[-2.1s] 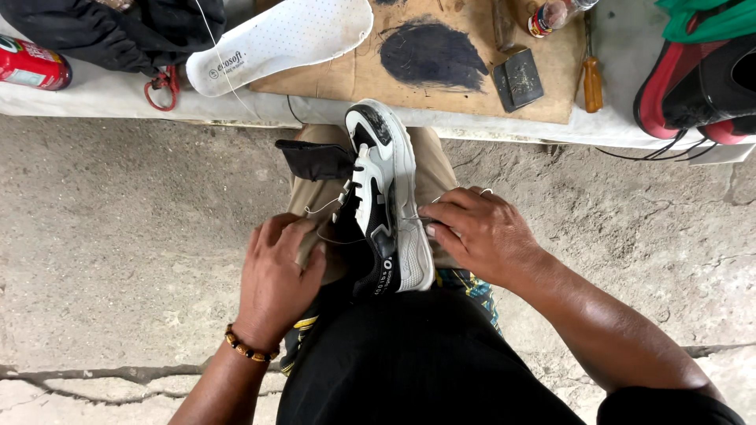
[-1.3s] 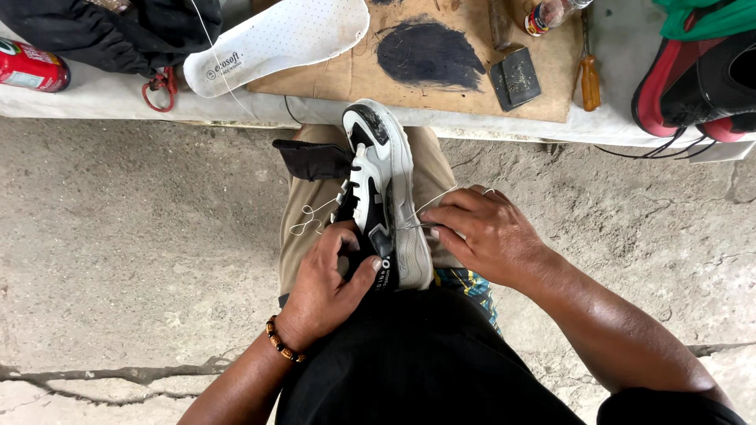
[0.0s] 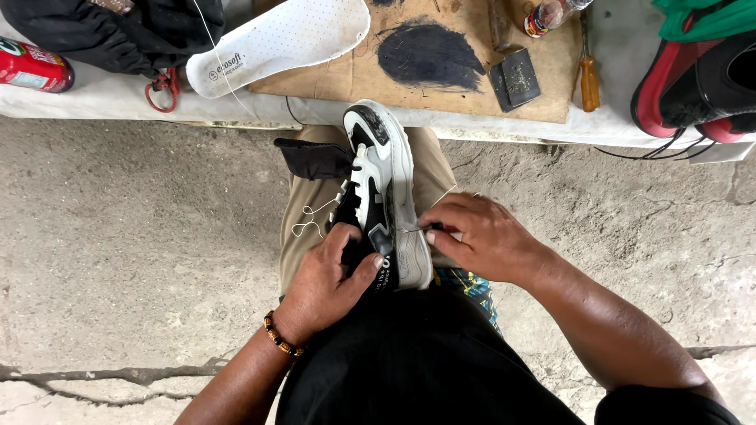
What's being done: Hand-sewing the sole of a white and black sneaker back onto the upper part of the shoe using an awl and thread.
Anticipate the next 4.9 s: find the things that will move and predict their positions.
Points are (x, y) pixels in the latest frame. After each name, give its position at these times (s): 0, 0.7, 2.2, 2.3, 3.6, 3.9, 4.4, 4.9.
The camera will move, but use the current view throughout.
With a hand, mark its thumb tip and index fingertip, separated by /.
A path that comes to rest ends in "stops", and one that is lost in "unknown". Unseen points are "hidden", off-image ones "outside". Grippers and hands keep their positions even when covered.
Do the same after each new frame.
white and black sneaker: (382, 197) (386, 148) (378, 194) stops
red-handled sewing awl: (432, 227) (489, 247) (430, 233) (443, 235) (433, 243) (407, 235) stops
white sewing thread: (439, 199) (488, 191) (426, 198) (428, 193) (428, 186) (428, 186) (428, 186) (430, 180)
left hand: (376, 262)/(360, 242) (448, 189)/(438, 188) (346, 257)/(326, 272) (346, 252)/(332, 253) (391, 256)/(386, 251) (386, 255)/(383, 251) (386, 254)/(383, 250) (363, 261)/(355, 238)
right hand: (430, 234)/(422, 224) (459, 260)/(462, 249) (395, 250)/(425, 230) (408, 259)/(422, 220) (428, 246)/(409, 233) (419, 240)/(420, 247) (414, 242)/(409, 240) (412, 243)/(412, 229)

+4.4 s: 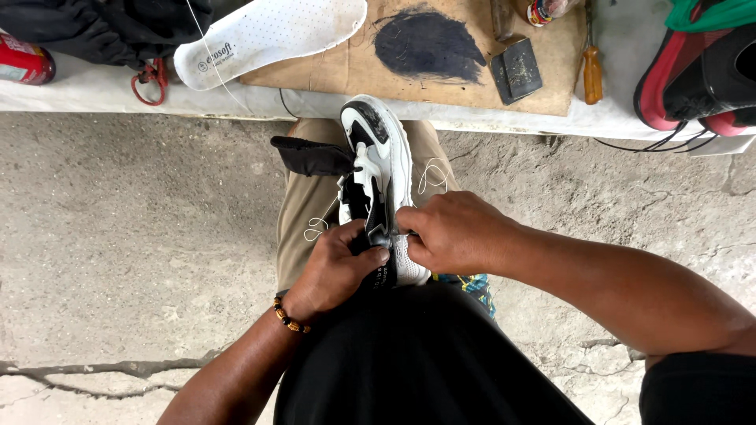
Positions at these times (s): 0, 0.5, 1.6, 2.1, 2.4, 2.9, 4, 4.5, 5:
red-handled sewing awl: (405, 233) (409, 229) (440, 223) (471, 243) (440, 242) (427, 225) (500, 230) (461, 226) (432, 223)
white sewing thread: (430, 179) (432, 177) (431, 190) (433, 204) (430, 202) (430, 186) (447, 202) (459, 153) (448, 157)
left hand: (386, 251)/(383, 247) (364, 259)/(355, 235) (368, 251)/(368, 248) (362, 248)/(362, 246) (300, 236)/(305, 232) (315, 248)/(322, 257) (373, 255)/(368, 235) stops
right hand: (415, 239)/(410, 236) (413, 241)/(413, 226) (410, 238)/(450, 215) (473, 225)/(455, 226) (436, 235)/(422, 229) (432, 222)/(424, 215) (502, 207)/(466, 204) (484, 168)/(457, 165) (417, 224)/(417, 218)

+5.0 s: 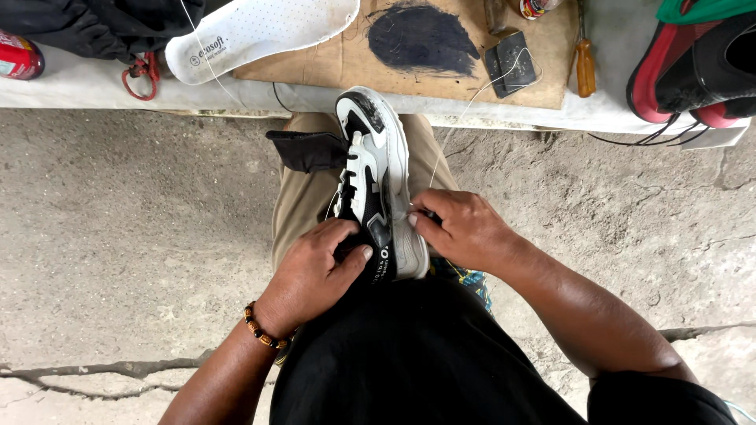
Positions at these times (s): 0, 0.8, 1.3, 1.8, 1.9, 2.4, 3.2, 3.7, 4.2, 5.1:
red-handled sewing awl: (428, 216) (421, 224) (438, 238) (432, 240) (431, 240) (414, 236) (409, 232) (406, 230) (409, 230) (436, 241)
white sewing thread: (443, 150) (432, 164) stops
left hand: (367, 249)/(364, 233) (321, 245)/(299, 267) (390, 253)/(377, 249) (376, 253)/(367, 248) (378, 253)/(369, 248) (383, 255)/(375, 252) (382, 260)/(375, 255) (312, 242)/(314, 241) (366, 247)/(370, 217) (368, 244)/(366, 239)
right hand: (413, 218)/(413, 212) (403, 227)/(416, 225) (424, 248)/(412, 225) (425, 241)/(409, 226) (425, 242)/(408, 227) (425, 245)/(421, 239) (408, 246)/(398, 232) (414, 241)/(414, 226) (410, 240)/(411, 224) (434, 236)/(423, 237)

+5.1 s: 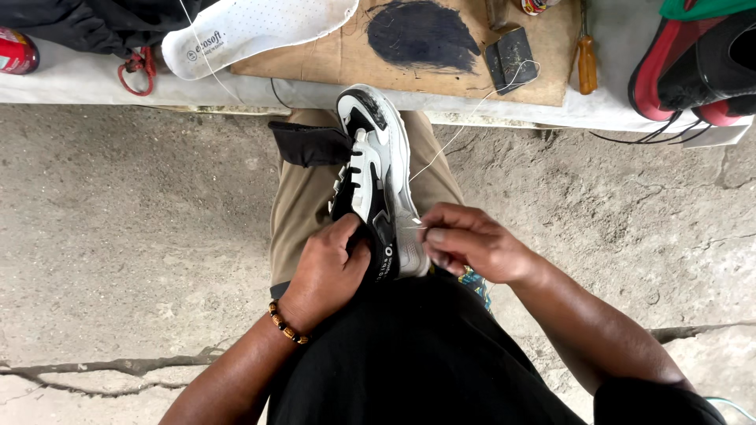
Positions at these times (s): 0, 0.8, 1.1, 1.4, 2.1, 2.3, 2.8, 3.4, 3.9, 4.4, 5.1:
red-handled sewing awl: (435, 238) (419, 212) (423, 222) (439, 223) (570, 124) (436, 208) (429, 225) (426, 228) (436, 242) (435, 242) (403, 235)
white sewing thread: (435, 158) (432, 160) (430, 165) (431, 167) (477, 133) (430, 150) (439, 162) (430, 163) (434, 153) stops
left hand: (367, 242)/(364, 237) (313, 266)/(324, 274) (327, 255)/(339, 254) (352, 246)/(361, 240) (362, 249)/(369, 237) (366, 247)/(372, 232) (368, 251)/(361, 241) (346, 247)/(326, 256) (389, 256)/(365, 255) stops
right hand: (432, 233)/(421, 235) (429, 213)/(418, 202) (424, 223)/(415, 216) (433, 224)/(421, 219) (608, 81)/(610, 39) (428, 202)/(411, 191) (411, 228)/(413, 226) (408, 230)/(417, 226) (421, 247)/(407, 225) (430, 243)/(409, 231) (415, 244)/(411, 239)

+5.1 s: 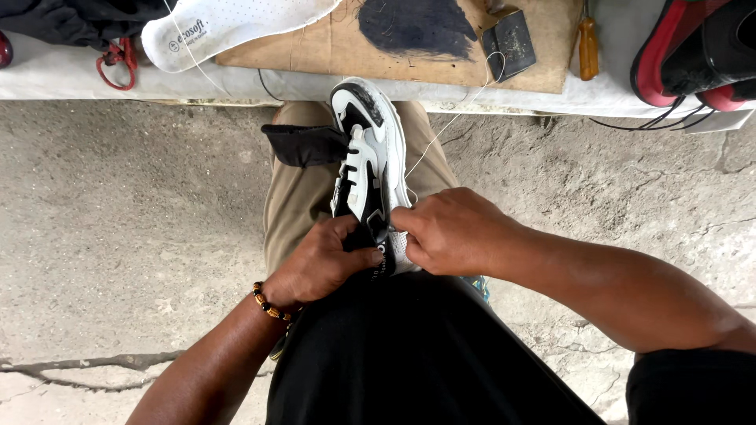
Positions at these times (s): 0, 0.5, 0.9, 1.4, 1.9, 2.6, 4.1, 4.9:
red-handled sewing awl: (399, 231) (407, 229) (405, 228) (405, 226) (407, 228) (409, 228) (437, 223) (420, 215)
left hand: (383, 257)/(366, 253) (386, 251)/(361, 233) (320, 257)/(308, 226) (320, 231)/(319, 220) (331, 248)/(328, 237) (310, 239)/(317, 229) (372, 240)/(358, 240) (298, 216)/(289, 190)
right hand: (412, 240)/(408, 235) (410, 241)/(410, 224) (415, 239)/(413, 225) (414, 236)/(414, 224) (410, 238)/(414, 224) (409, 239)/(413, 224) (410, 243)/(416, 217) (430, 217)/(422, 207)

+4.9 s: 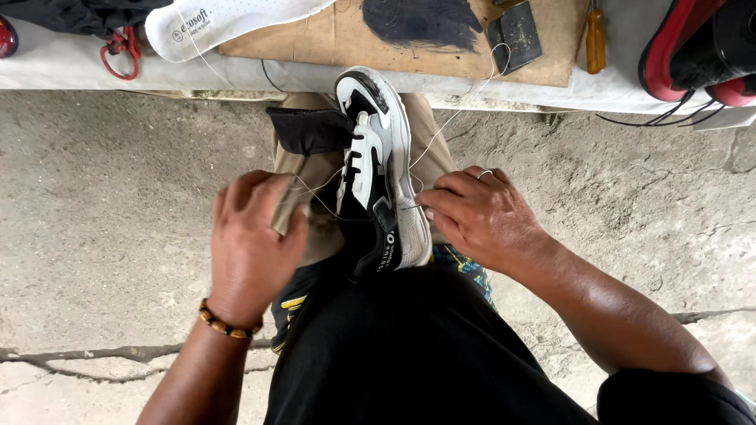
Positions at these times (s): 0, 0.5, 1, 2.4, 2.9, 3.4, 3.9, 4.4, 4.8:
red-handled sewing awl: (422, 208) (424, 213) (439, 218) (431, 221) (444, 217) (442, 232) (442, 245) (439, 244) (419, 233)
white sewing thread: (430, 145) (430, 147) (437, 167) (459, 163) (457, 166) (469, 170) stops
left hand: (298, 208)/(290, 181) (362, 240)/(363, 222) (363, 237)/(357, 234) (355, 229)/(334, 236) (299, 217)/(277, 197) (393, 258)/(386, 253) (393, 252)/(385, 251) (389, 250)/(385, 251) (393, 255)/(391, 252)
right hand: (431, 210)/(423, 200) (430, 215)/(421, 207) (439, 219)/(423, 218) (412, 224)/(421, 223) (419, 231)/(423, 197) (422, 242)/(424, 208) (424, 250)/(414, 226) (431, 244)/(412, 228) (432, 239)/(426, 239)

